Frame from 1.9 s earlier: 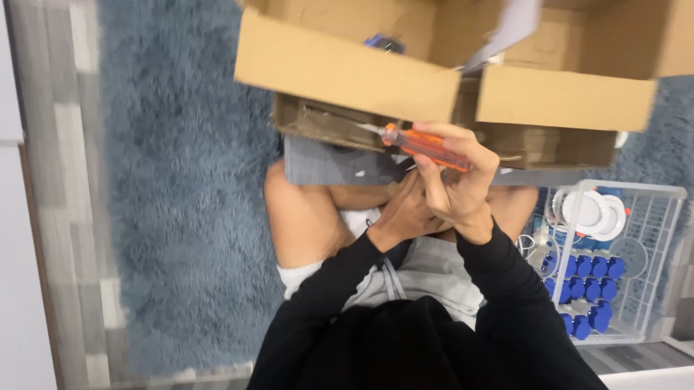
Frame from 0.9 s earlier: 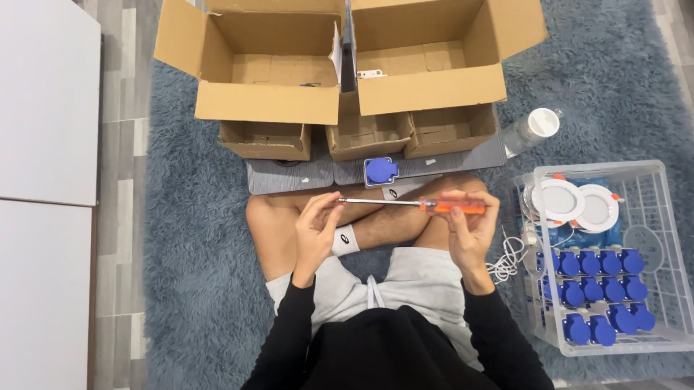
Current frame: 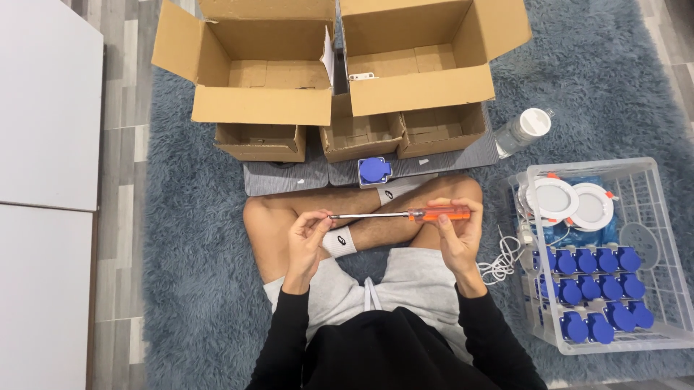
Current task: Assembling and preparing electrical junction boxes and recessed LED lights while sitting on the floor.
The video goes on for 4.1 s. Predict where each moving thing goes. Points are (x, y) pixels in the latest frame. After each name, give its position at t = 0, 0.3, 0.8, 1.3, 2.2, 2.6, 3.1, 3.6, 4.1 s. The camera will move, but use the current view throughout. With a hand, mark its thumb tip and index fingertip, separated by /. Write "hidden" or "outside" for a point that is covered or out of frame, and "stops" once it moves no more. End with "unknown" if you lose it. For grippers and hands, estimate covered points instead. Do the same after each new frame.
orange-handled screwdriver: (418, 214) (424, 215) (379, 212) (306, 179) (354, 154) (354, 150) (354, 157) (354, 158) (362, 164)
left hand: (328, 220)/(325, 215) (343, 230)/(339, 226) (379, 231)/(379, 195) (320, 185)/(271, 161) (344, 149)/(351, 131) (352, 150)/(357, 122) (338, 152)/(349, 121) (338, 149)/(355, 118) (351, 155)/(366, 127)
right hand: (443, 214)/(456, 201) (449, 208)/(465, 187) (370, 224)/(381, 188) (374, 193)/(384, 164) (369, 190)/(382, 162) stops

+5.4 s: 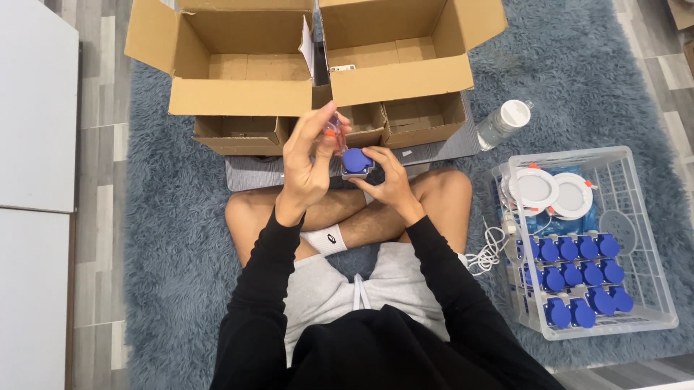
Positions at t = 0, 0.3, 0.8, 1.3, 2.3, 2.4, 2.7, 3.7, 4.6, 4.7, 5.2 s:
orange-handled screwdriver: (337, 135) (342, 142) (340, 138) (337, 143) (336, 144) (333, 143) (335, 145) (150, 155) (176, 154) (156, 185) (259, 222)
left hand: (331, 138)/(336, 103) (361, 161)/(352, 116) (345, 146)/(343, 112) (336, 145)/(344, 114) (328, 145)/(344, 117) (347, 164)/(338, 116) (336, 152)/(344, 119) (169, 147)/(74, 167) (182, 145)/(113, 167) (159, 177)/(80, 214) (266, 223)/(188, 227)
right hand: (350, 178)/(364, 149) (351, 178)/(364, 149) (351, 178)/(364, 149) (351, 177)/(365, 149) (352, 179)/(366, 149) (352, 178)/(365, 149) (352, 179)/(366, 149) (351, 179)/(364, 151) (352, 183)/(363, 151) (352, 182)/(365, 148) (371, 206)/(360, 195)

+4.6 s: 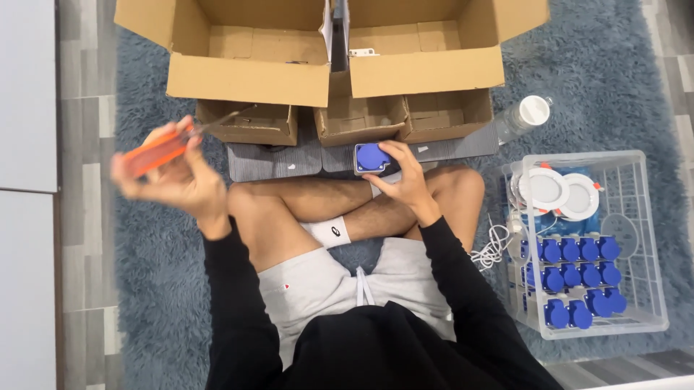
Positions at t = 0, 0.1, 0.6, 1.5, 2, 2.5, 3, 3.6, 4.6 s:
orange-handled screwdriver: (179, 142) (159, 179) (272, 220) (278, 218) (272, 206) (233, 157) (303, 127) (354, 111) (354, 112)
left hand: (185, 131)/(108, 158) (161, 169)/(74, 215) (279, 220)/(196, 226) (284, 219)/(208, 217) (274, 208)/(193, 205) (252, 147)/(159, 149) (321, 135)/(273, 101) (358, 103)/(360, 77) (344, 102)/(356, 69)
right hand: (364, 175)/(380, 142) (366, 175)/(383, 140) (386, 201)/(375, 189) (373, 213)/(368, 202) (364, 209)/(363, 198) (351, 170)/(349, 164) (358, 177)/(360, 177) stops

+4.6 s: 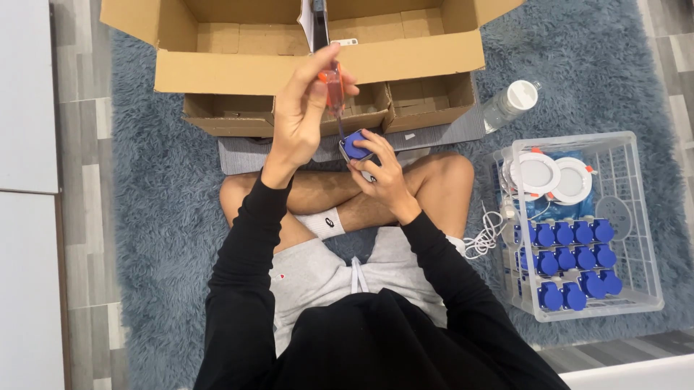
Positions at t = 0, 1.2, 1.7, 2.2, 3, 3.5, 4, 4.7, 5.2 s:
orange-handled screwdriver: (335, 93) (338, 91) (336, 86) (334, 89) (328, 90) (333, 88) (328, 87) (324, 86) (320, 82)
left hand: (325, 84)/(335, 50) (340, 87)/(336, 47) (345, 89)/(333, 45) (331, 83)/(328, 44) (324, 83)/(321, 44) (321, 81)/(327, 45) (342, 91)/(322, 51) (339, 96)/(328, 51) (326, 90)/(318, 40)

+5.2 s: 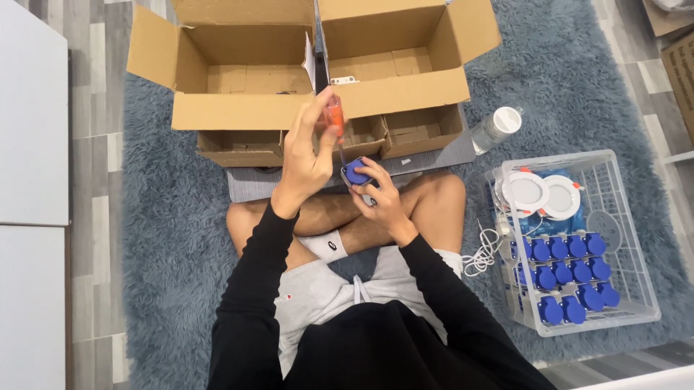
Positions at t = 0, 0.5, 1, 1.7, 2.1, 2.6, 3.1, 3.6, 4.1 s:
orange-handled screwdriver: (336, 122) (326, 114) (279, 174) (345, 298) (331, 278) (327, 252) (323, 224) stops
white junction box with blue socket lid: (357, 174) (356, 174) (358, 171) (366, 175) (377, 221) (371, 237) stops
left hand: (339, 128)/(333, 87) (335, 135)/(321, 89) (335, 199)/(329, 170) (338, 302)/(359, 302) (349, 251)/(358, 250) (363, 238)/(361, 219) (356, 229)/(363, 218) (359, 227)/(365, 214) (361, 237)/(360, 213)
right hand: (350, 187)/(353, 188) (349, 188)/(353, 189) (351, 188)/(356, 186) (358, 186)/(373, 155) (378, 236)/(383, 202) (376, 251)/(378, 212) (371, 247)/(370, 218) (373, 242)/(372, 219) (376, 237)/(374, 214)

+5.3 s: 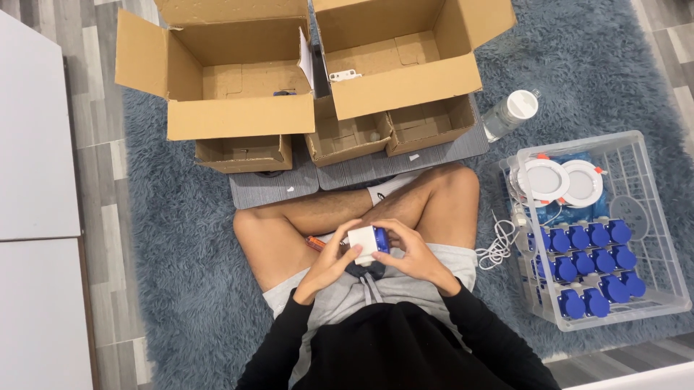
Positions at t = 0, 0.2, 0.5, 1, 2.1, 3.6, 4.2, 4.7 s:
blue socket cover: (285, 93) (285, 93) (285, 93) (285, 93) (285, 93) (285, 93) (262, 77) (231, 57)
left hand: (360, 247)/(360, 221) (364, 246)/(362, 222) (371, 257)/(357, 215) (371, 258)/(360, 217) (381, 259)/(376, 231) (256, 94)/(228, 80) (292, 99)/(281, 98) (224, 25)/(240, 49)
right hand: (372, 256)/(372, 225) (371, 260)/(368, 227) (377, 245)/(374, 221) (375, 244)/(372, 220) (390, 235)/(379, 217) (629, 290)/(621, 280) (611, 273)/(617, 280) (622, 211)/(637, 203)

